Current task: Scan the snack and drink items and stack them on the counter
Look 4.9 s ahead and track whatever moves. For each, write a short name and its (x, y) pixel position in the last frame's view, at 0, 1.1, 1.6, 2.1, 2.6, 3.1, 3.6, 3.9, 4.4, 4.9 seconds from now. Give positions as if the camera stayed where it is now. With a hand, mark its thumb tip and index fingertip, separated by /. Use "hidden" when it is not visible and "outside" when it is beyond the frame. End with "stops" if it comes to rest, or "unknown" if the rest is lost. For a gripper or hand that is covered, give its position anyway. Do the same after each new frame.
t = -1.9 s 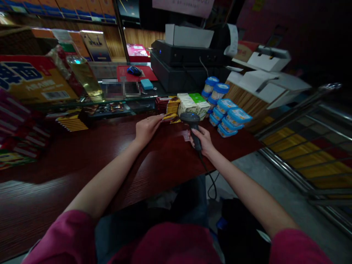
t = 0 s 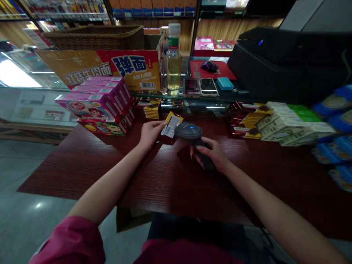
black handheld barcode scanner: (195, 140) (286, 159) (293, 159) (232, 148) (209, 139) (202, 142) (217, 141) (279, 154) (307, 161) (241, 145)
maroon and yellow snack packet: (171, 126) (241, 135) (250, 131) (249, 130) (249, 130) (249, 130) (249, 130) (249, 130) hidden hidden
maroon and yellow snack packet: (149, 104) (149, 104) (149, 104) (149, 104) (171, 121) (179, 132) (179, 132) (229, 134) (257, 128) (254, 128)
left hand: (168, 123)/(167, 122) (228, 141)/(234, 137) (250, 135)/(257, 131) (156, 115)/(160, 103) (164, 118)/(165, 113) (178, 126)/(177, 125) (179, 127)/(177, 124) (222, 137)/(226, 132) (251, 136)/(259, 132) (184, 121)/(190, 110)
right hand: (196, 146)/(193, 147) (294, 161)/(274, 156) (299, 160)/(278, 155) (237, 148)/(222, 147) (212, 140)/(201, 139) (203, 145)/(195, 144) (220, 143)/(210, 142) (284, 155)/(267, 152) (314, 161)/(290, 157) (241, 147)/(233, 149)

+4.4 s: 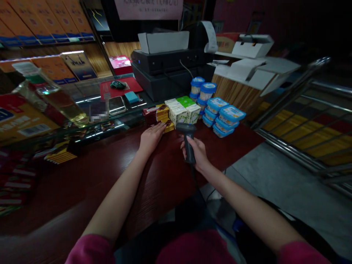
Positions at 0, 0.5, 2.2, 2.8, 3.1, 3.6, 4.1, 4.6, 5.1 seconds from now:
black handheld barcode scanner: (188, 136) (144, 148) (90, 160) (171, 135) (190, 132) (158, 139) (95, 153) (97, 161) (100, 159)
maroon and yellow snack packet: (164, 125) (157, 128) (157, 128) (157, 128) hidden hidden hidden hidden hidden
maroon and yellow snack packet: (56, 152) (56, 152) (83, 149) (139, 136) (163, 125) stops
maroon and yellow snack packet: hidden hidden (55, 151) (55, 151) (55, 151) (55, 151) (55, 151) (90, 152) (89, 150)
left hand: (164, 132)/(168, 126) (98, 149)/(100, 136) (68, 151)/(76, 150) (130, 145)/(133, 136) (159, 131)/(162, 125) (128, 142)/(127, 130) (49, 165)/(57, 152) (79, 155)/(81, 152) (75, 154)/(78, 151)
right hand: (186, 136)/(183, 138) (141, 151)/(145, 153) (90, 175)/(98, 167) (166, 147)/(172, 144) (184, 142)/(188, 140) (153, 153)/(159, 149) (91, 166)/(103, 162) (97, 175)/(105, 170) (97, 174)/(105, 168)

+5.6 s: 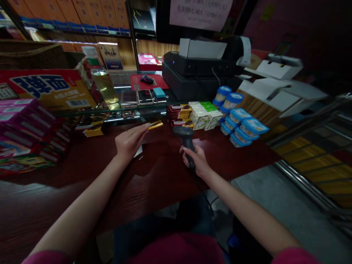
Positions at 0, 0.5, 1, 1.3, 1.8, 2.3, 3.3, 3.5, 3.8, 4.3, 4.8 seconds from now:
black handheld barcode scanner: (186, 139) (214, 140) (197, 140) (154, 134) (134, 140) (130, 147) (209, 137) (216, 136) (215, 137) (163, 131) (130, 137)
maroon and yellow snack packet: (153, 126) (186, 123) (184, 121) (184, 121) (184, 121) (184, 121) (184, 121) hidden hidden hidden hidden
maroon and yellow snack packet: (90, 126) (90, 126) (90, 126) (90, 126) (90, 128) (113, 141) (170, 121) (185, 120) stops
maroon and yellow snack packet: hidden hidden hidden hidden hidden (91, 127) (91, 127) (91, 127) (91, 127) (91, 127) (113, 137)
left hand: (146, 133)/(150, 127) (184, 128)/(187, 124) (177, 129)/(180, 119) (108, 135)/(111, 121) (87, 134)/(91, 130) (105, 136)/(108, 138) (165, 127)/(167, 122) (182, 126)/(186, 121) (184, 127)/(187, 120) (97, 136)/(98, 124) (105, 132)/(108, 132)
right hand: (183, 147)/(184, 148) (210, 146)/(211, 148) (193, 148)/(194, 148) (151, 142)/(156, 143) (132, 151)/(136, 150) (130, 158)/(133, 155) (207, 144)/(206, 145) (214, 144)/(211, 145) (214, 145)/(211, 146) (162, 138)/(163, 137) (129, 145)/(133, 145)

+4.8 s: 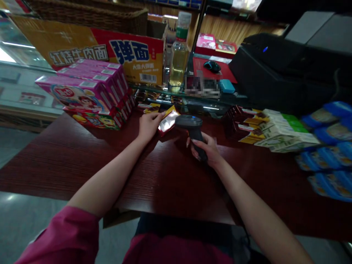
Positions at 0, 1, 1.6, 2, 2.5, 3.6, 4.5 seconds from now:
black handheld barcode scanner: (194, 131) (230, 149) (290, 166) (279, 165) (206, 132) (196, 136) (267, 163)
maroon and yellow snack packet: (168, 121) (185, 138) (256, 128) (252, 127) stops
maroon and yellow snack packet: (149, 106) (149, 106) (149, 106) (149, 106) (149, 106) (173, 125) (222, 126)
left hand: (164, 114)/(165, 115) (188, 134)/(185, 130) (251, 137)/(259, 131) (213, 138)/(227, 127) (152, 116)/(154, 107) (172, 117)/(172, 123) (211, 129)/(217, 123)
right hand: (191, 139)/(191, 139) (229, 158)/(225, 155) (285, 171)/(277, 172) (274, 172)/(268, 170) (205, 139)/(202, 138) (195, 146)/(191, 141) (264, 172)/(257, 170)

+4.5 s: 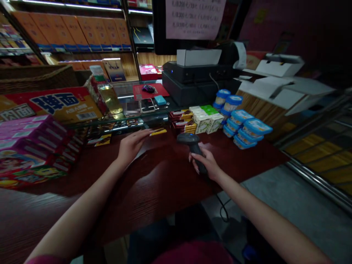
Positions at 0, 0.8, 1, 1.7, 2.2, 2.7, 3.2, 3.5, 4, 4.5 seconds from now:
black handheld barcode scanner: (193, 146) (202, 145) (181, 143) (144, 145) (141, 150) (168, 145) (213, 145) (211, 146) (168, 154) (124, 165)
maroon and yellow snack packet: (156, 133) (185, 123) (185, 123) (185, 123) (185, 123) (185, 123) hidden hidden hidden hidden
maroon and yellow snack packet: (100, 140) (100, 140) (100, 140) (121, 142) (124, 147) (135, 141) (186, 121) stops
left hand: (147, 138)/(152, 132) (166, 144)/(177, 135) (124, 147)/(129, 135) (116, 149)/(119, 142) (116, 143)/(119, 152) (133, 144)/(133, 140) (182, 129)/(186, 122) (182, 127)/(187, 120) (105, 160)/(106, 147) outside
right hand: (191, 153)/(192, 154) (200, 153)/(199, 153) (181, 150)/(180, 151) (143, 153)/(145, 151) (140, 159)/(142, 156) (166, 153)/(169, 151) (211, 151)/(210, 153) (209, 153)/(207, 153) (166, 163)/(167, 160) (121, 174)/(126, 170)

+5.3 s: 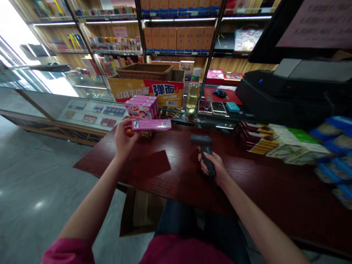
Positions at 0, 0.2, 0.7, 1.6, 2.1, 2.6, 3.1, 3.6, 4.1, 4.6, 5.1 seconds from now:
black handheld barcode scanner: (205, 148) (211, 151) (217, 154) outside outside (232, 155) (179, 141) (183, 141) (222, 154) (226, 155) (276, 177)
pink snack box: (151, 125) (170, 136) (174, 140) (282, 164) (295, 160) stops
pink snack box: (139, 110) (139, 110) (139, 110) (139, 110) (139, 110) (139, 110) (139, 111) (140, 110) (184, 139) (187, 142) (222, 153)
left hand: (142, 131)/(133, 121) (161, 139)/(160, 132) (168, 142)/(168, 136) (270, 164)/(267, 156) (281, 165)/(272, 152) (167, 132)/(165, 126) (134, 116)/(121, 105) (137, 115)/(128, 106) (175, 143)/(178, 135) (178, 146)/(182, 139) (218, 157)/(215, 149)
right hand: (203, 153)/(200, 151) (210, 157)/(206, 155) (217, 159)/(211, 158) outside/(346, 206) outside/(338, 204) (231, 160)/(227, 162) (176, 144)/(176, 145) (180, 145)/(179, 145) (219, 159)/(216, 157) (225, 160)/(220, 160) (275, 184)/(268, 182)

